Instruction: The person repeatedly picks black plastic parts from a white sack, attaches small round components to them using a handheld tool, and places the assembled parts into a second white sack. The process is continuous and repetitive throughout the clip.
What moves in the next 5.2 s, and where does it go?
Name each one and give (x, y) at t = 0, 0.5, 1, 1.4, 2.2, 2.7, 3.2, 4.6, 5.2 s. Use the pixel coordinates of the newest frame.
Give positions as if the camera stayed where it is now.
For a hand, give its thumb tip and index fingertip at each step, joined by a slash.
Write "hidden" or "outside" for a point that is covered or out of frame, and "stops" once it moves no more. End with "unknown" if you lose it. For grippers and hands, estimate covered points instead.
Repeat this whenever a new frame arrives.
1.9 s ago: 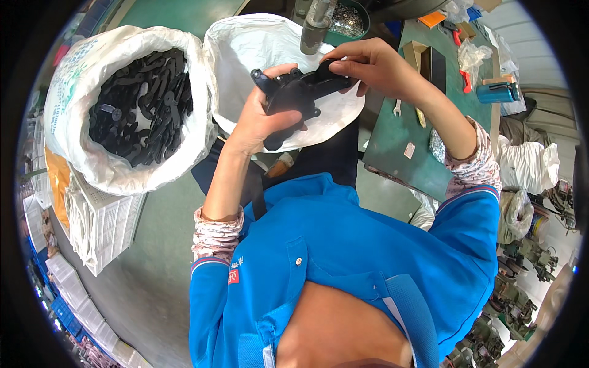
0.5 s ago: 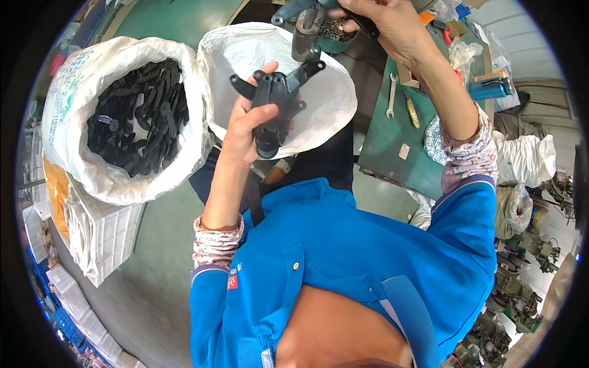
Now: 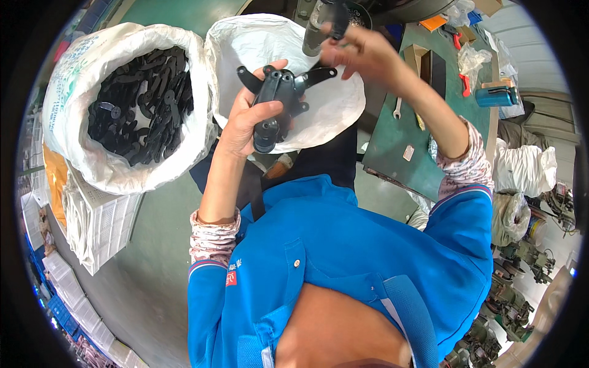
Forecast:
bunch of black plastic hinge arms: (274, 103) (279, 106) (276, 109) (279, 105) (279, 102) (270, 104) (275, 100) (240, 68) (251, 63)
black plastic hinge arm: hidden (312, 54) (304, 65) (326, 43) hidden hidden hidden hidden hidden
black plastic hinge arm: hidden hidden hidden hidden hidden hidden (295, 63) (311, 95) (325, 1)
left hand: (280, 103)/(284, 64) (283, 112)/(285, 68) (282, 119)/(289, 70) (283, 114)/(286, 66) (286, 100)/(269, 61) (279, 112)/(262, 60) (283, 115)/(275, 57) (244, 67)/(235, 47) (245, 58)/(246, 42)
right hand: (325, 53)/(317, 30) (333, 59)/(324, 55) (326, 88)/(307, 51) (340, 48)/(327, 26) (293, 79)/(295, 47) (284, 61)/(279, 59) (306, 58)/(298, 57) (319, 91)/(309, 84) outside

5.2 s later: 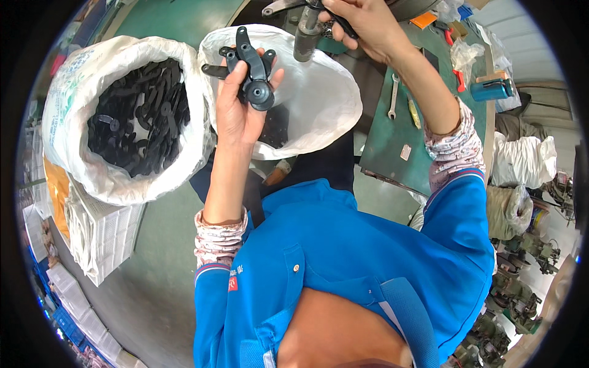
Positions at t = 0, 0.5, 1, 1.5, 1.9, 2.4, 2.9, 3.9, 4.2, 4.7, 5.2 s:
bunch of black plastic hinge arms: (247, 70) (265, 73) (253, 77) (235, 81) (228, 79) (244, 76) (234, 85) (262, 76) (262, 76) (281, 84) hidden
black plastic hinge arm: (260, 90) (282, 79) (349, 55) (355, 26) (335, 10) (308, 22) (308, 22) hidden hidden hidden hidden
black plastic hinge arm: hidden hidden (262, 67) (241, 72) (235, 74) (261, 71) (314, 74) (337, 9) (317, 11) (317, 11) hidden
black plastic hinge arm: hidden hidden hidden hidden hidden hidden (250, 98) (276, 85) (274, 86) (324, 74) (336, 14)
black plastic hinge arm: hidden hidden hidden hidden hidden hidden hidden hidden hidden (278, 85) (287, 93)
left hand: (241, 66)/(242, 49) (253, 64)/(267, 53) (243, 71)/(247, 58) (224, 79)/(225, 62) (220, 81)/(214, 56) (250, 76)/(241, 54) (243, 80)/(231, 63) (253, 72)/(268, 62) (251, 72)/(273, 63) (278, 78)/(289, 74) (286, 86)/(296, 76)
right hand: outside (303, 92)/(276, 94) (360, 55)/(353, 30) (359, 1)/outside outside (280, 75)/(287, 76) (311, 94)/(303, 78) outside (323, 30)/(311, 17) (327, 88)/(314, 72) (346, 7)/outside

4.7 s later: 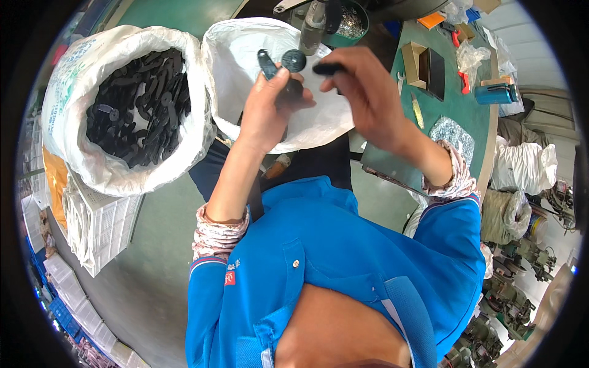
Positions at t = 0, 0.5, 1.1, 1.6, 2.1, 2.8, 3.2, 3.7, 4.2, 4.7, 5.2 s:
black plastic hinge arm: (329, 68) (343, 8) outside outside outside hidden hidden hidden hidden hidden hidden
black plastic hinge arm: (281, 78) (289, 87) (313, 79) (322, 111) (326, 92) (301, 119) (308, 123) (306, 124) (308, 127) (311, 122) (317, 111)
left hand: (281, 71)/(292, 67) (289, 80)/(300, 70) (314, 94)/(317, 85) (318, 122)/(320, 109) (190, 84)/(153, 78) (191, 94)/(177, 73) (204, 98)/(179, 66) (190, 95)/(180, 70) (194, 100)/(179, 75) (185, 106)/(175, 78) (106, 100)/(109, 98)
right hand: (331, 82)/(319, 66) (353, 2)/outside outside (335, 111)/(327, 98) (347, 95)/(337, 86) (320, 121)/(311, 113) (327, 125)/(317, 118) (324, 126)/(315, 120) (327, 130)/(317, 123) (329, 127)/(318, 118) (330, 119)/(319, 110)

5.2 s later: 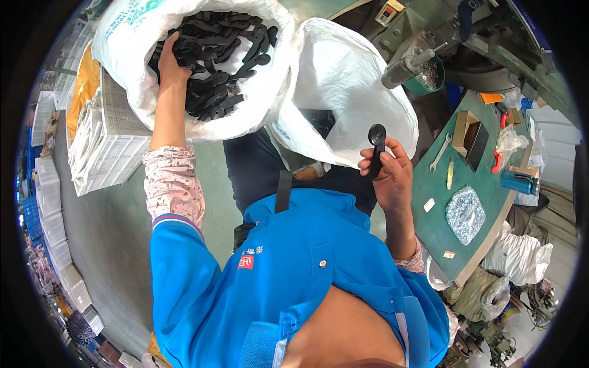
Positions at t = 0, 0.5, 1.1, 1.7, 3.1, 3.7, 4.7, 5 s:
bunch of black plastic hinge arms: (190, 51) (218, 58) (235, 67) (235, 72) (229, 76) (253, 81) (356, 100) (358, 113)
black plastic hinge arm: (377, 140) (319, 130) (259, 72) (255, 78) hidden hidden hidden hidden
black plastic hinge arm: hidden hidden hidden hidden hidden (289, 59) (431, 53) (428, 61)
black plastic hinge arm: hidden hidden hidden hidden hidden hidden (378, 77) (382, 90)
left hand: (179, 32)/(181, 32) (194, 39)/(201, 39) (206, 52)/(216, 50) (201, 62)/(211, 58) (213, 70)/(225, 59) (233, 76)/(261, 56) (336, 90)/(370, 87) (344, 100)/(374, 98)
right hand: (386, 151)/(378, 139) (328, 132)/(321, 123) (236, 91)/(267, 55) (238, 91)/(262, 56) (244, 91)/(230, 72) (295, 49)/(285, 49) (446, 34)/(434, 35) (379, 97)/(388, 84)

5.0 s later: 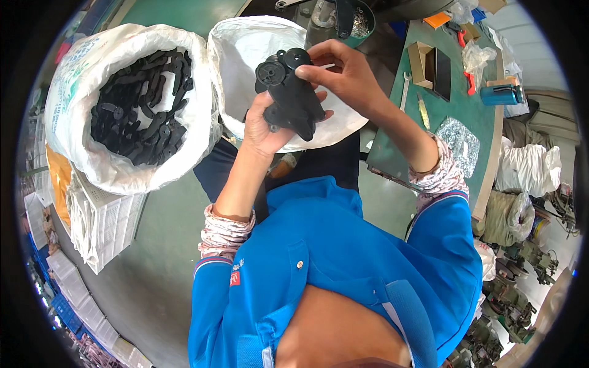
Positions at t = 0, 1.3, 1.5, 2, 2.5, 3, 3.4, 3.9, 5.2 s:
bunch of black plastic hinge arms: (290, 95) (287, 99) (291, 101) (287, 89) (284, 89) (287, 93) (286, 88) (279, 79) (287, 83)
black plastic hinge arm: (297, 63) (342, 6) (342, 6) hidden hidden hidden hidden hidden hidden
black plastic hinge arm: hidden (306, 81) (307, 85) (350, 6) (336, 7) hidden hidden hidden hidden
black plastic hinge arm: hidden hidden hidden (314, 67) (312, 68) (317, 64) (344, 8) (339, 6) hidden
left hand: (266, 90)/(302, 71) (279, 95)/(308, 76) (284, 95)/(308, 78) (269, 88)/(294, 68) (273, 93)/(298, 69) (288, 94)/(304, 67) (287, 83)/(295, 60) (265, 70)/(288, 52) (281, 63)/(298, 60)
right hand: (301, 70)/(310, 52) (314, 81)/(295, 56) (307, 88)/(289, 67) outside (319, 63)/(308, 66) (328, 63)/(317, 52) (357, 1)/outside (331, 61)/(319, 36) (353, 112)/(319, 101)

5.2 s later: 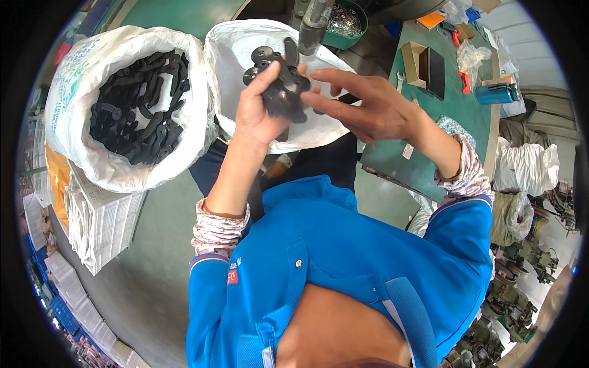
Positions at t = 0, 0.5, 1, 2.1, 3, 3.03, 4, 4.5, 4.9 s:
bunch of black plastic hinge arms: (279, 83) (273, 74) (272, 70) (281, 84) (296, 96) (300, 97) (283, 81) (278, 80) (282, 74)
black plastic hinge arm: hidden (327, 22) outside outside hidden hidden hidden hidden hidden
black plastic hinge arm: hidden hidden hidden (299, 80) outside outside hidden hidden hidden
black plastic hinge arm: hidden hidden hidden hidden (309, 49) (306, 48) outside outside hidden
black plastic hinge arm: hidden hidden hidden hidden hidden hidden (291, 69) (335, 40) outside
black plastic hinge arm: hidden hidden hidden hidden hidden hidden hidden (294, 69) (314, 70)
left hand: (273, 63)/(290, 61) (273, 59)/(282, 50) (257, 59)/(272, 45) (285, 66)/(290, 65) (312, 90)/(313, 67) (316, 90)/(316, 68) (301, 81)/(295, 60) (297, 77)/(298, 72) (298, 76)/(309, 75)
right hand: (344, 109)/(309, 99) (341, 28)/(330, 12) outside (334, 91)/(304, 78) (307, 59)/(299, 61) (307, 56)/(301, 60) outside (338, 39)/(324, 41) (325, 62)/(313, 55)

